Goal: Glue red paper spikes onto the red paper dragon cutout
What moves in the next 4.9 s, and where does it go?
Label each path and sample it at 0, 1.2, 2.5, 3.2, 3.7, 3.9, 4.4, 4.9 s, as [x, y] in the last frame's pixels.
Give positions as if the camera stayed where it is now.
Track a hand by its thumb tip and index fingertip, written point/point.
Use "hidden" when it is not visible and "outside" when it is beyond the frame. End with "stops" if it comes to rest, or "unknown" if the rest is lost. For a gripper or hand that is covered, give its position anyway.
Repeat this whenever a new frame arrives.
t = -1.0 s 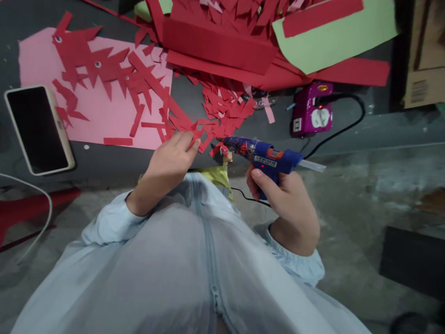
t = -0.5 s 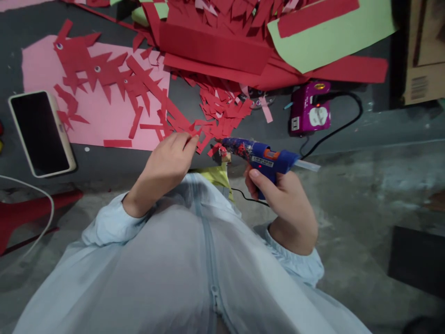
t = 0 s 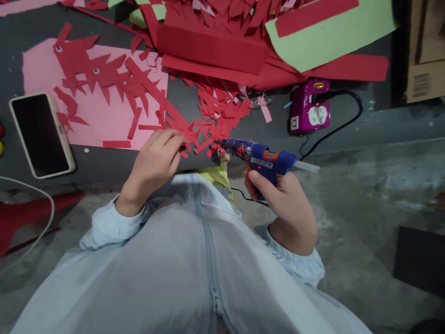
blue hot glue gun: [262, 159] [253, 163] [255, 163] [251, 163] [232, 162] [224, 160] stops
left hand: [177, 149]/[186, 145] [187, 144]/[187, 144] stops
right hand: [244, 171]/[249, 182] [237, 175]/[243, 185] [239, 175]/[242, 184] [236, 175]/[241, 187] [220, 174]/[228, 185] [215, 173]/[226, 187] [213, 173]/[227, 191] [212, 172]/[228, 193]

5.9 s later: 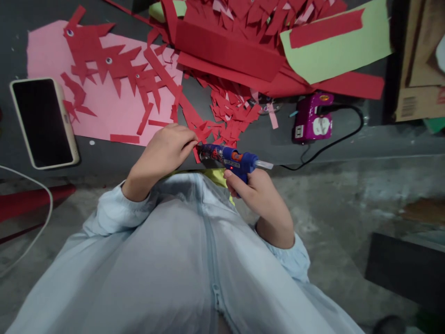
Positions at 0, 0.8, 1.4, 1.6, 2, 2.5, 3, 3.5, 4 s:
blue hot glue gun: [232, 160] [267, 160] [261, 160] [261, 160] [268, 160] stops
left hand: [197, 142]/[195, 147] [187, 149]/[197, 148] [191, 154]/[194, 152] [185, 154]/[196, 154] [191, 153]/[199, 142] [192, 147]/[193, 146] [203, 136]/[195, 136] stops
right hand: [222, 172]/[235, 193] [250, 171]/[256, 190] [245, 173]/[251, 189] [245, 173]/[251, 188] [250, 172]/[251, 183] [250, 172]/[245, 178] [252, 172]/[247, 177] stops

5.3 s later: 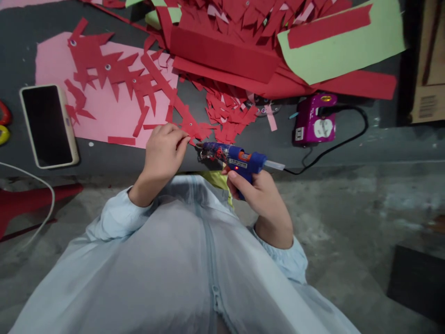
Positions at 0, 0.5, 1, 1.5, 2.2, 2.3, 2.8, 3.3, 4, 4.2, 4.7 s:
blue hot glue gun: [238, 160] [226, 157] [227, 157] [225, 155] [227, 158] [227, 157] [227, 157] [234, 157] [253, 155] stops
left hand: [187, 138]/[188, 140] [186, 137]/[188, 139] [186, 138]/[189, 141] [186, 138]/[188, 142] [186, 139]/[187, 144] [186, 139]/[188, 144] [187, 140]/[188, 145] [187, 142]/[188, 144] [189, 149]/[187, 146] [190, 151]/[190, 147] [183, 146]/[187, 138]
right hand: [225, 172]/[226, 182] [215, 168]/[227, 188] [215, 169]/[228, 190] [213, 167]/[227, 189] [215, 170]/[228, 191] [215, 169]/[228, 192] [215, 168]/[228, 190] [221, 171]/[233, 192] [235, 169]/[244, 189] stops

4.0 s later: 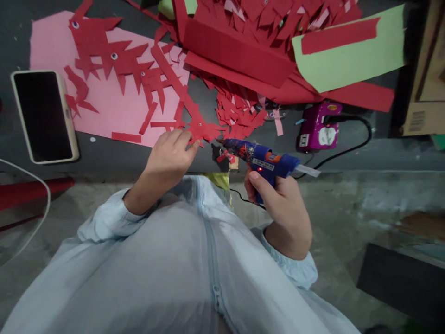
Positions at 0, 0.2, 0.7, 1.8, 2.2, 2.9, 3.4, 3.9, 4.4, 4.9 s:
blue hot glue gun: [264, 159] [262, 160] [264, 162] [259, 160] [259, 159] [259, 158] [259, 158] [258, 160] [243, 149] [236, 150]
left hand: [196, 148]/[193, 145] [198, 151]/[197, 146] [191, 146]/[195, 137] [185, 140]/[193, 136] [202, 135]/[200, 133] [203, 128]/[196, 132] [203, 130]/[196, 133] [203, 129]/[197, 131] stops
right hand: [246, 172]/[252, 192] [245, 172]/[251, 193] [247, 173]/[252, 195] [242, 173]/[250, 193] [243, 171]/[249, 190] [244, 170]/[247, 185] [242, 171]/[248, 189] [243, 172]/[249, 194] [229, 162]/[234, 180] [223, 162]/[232, 184]

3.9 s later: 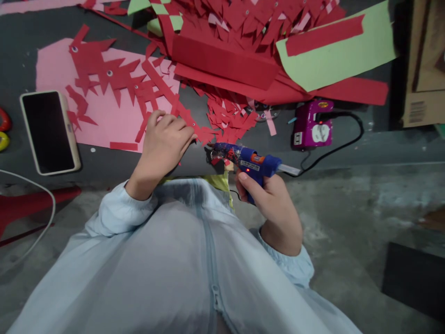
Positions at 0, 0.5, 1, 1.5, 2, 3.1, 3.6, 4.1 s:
blue hot glue gun: [250, 161] [235, 152] [228, 153] [228, 151] [227, 151] [257, 156] [256, 157] [253, 158]
small red paper dragon cutout: [202, 134] [198, 131] [195, 130] [193, 130] [193, 131] [193, 135] stops
left hand: [196, 135]/[191, 137] [192, 133]/[191, 137] [193, 134]/[192, 137] [192, 134]/[193, 138] [192, 135]/[194, 137] [188, 140]/[194, 140] [185, 145]/[194, 143] [187, 150]/[192, 147]
right hand: [236, 174]/[244, 195] [222, 165]/[229, 183] [217, 165]/[227, 187] [216, 162]/[227, 184] [215, 162]/[226, 183] [239, 169]/[245, 186] [239, 170]/[244, 185] [236, 170]/[243, 186]

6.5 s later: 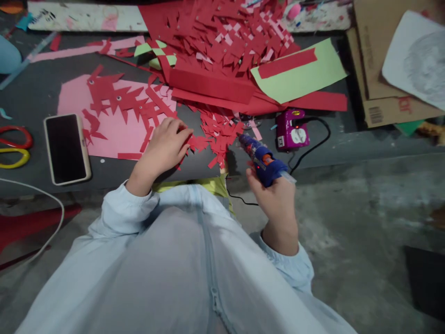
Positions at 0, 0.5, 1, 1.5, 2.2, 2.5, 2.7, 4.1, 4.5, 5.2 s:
blue hot glue gun: [263, 158] [268, 126] [232, 95] [242, 82] [234, 92] [206, 96] [210, 94] [245, 88] [230, 98] [218, 93]
small red paper dragon cutout: [197, 143] [197, 143] [197, 143] [197, 143] [197, 143] [197, 143] [197, 143] [179, 128] [165, 121] [183, 118]
small red paper spike: hidden [188, 131] [191, 132] [178, 126] [175, 144] [176, 136] [177, 134] hidden hidden hidden
left hand: [186, 144]/[191, 134] [191, 134]/[182, 131] [199, 136]/[181, 139] [181, 129]/[172, 130] [174, 147]/[173, 149] [181, 141]/[168, 140] [179, 138]/[166, 137] [175, 119]/[160, 126] [164, 109]/[151, 117] [181, 110]/[170, 121]
right hand: [245, 171]/[249, 168] [230, 145]/[236, 141] [191, 129]/[202, 118] [197, 121]/[208, 110] [191, 134]/[198, 115] [170, 140]/[182, 122] [173, 135]/[186, 122] [197, 122]/[210, 113] [194, 129]/[204, 121] [176, 125]/[195, 125]

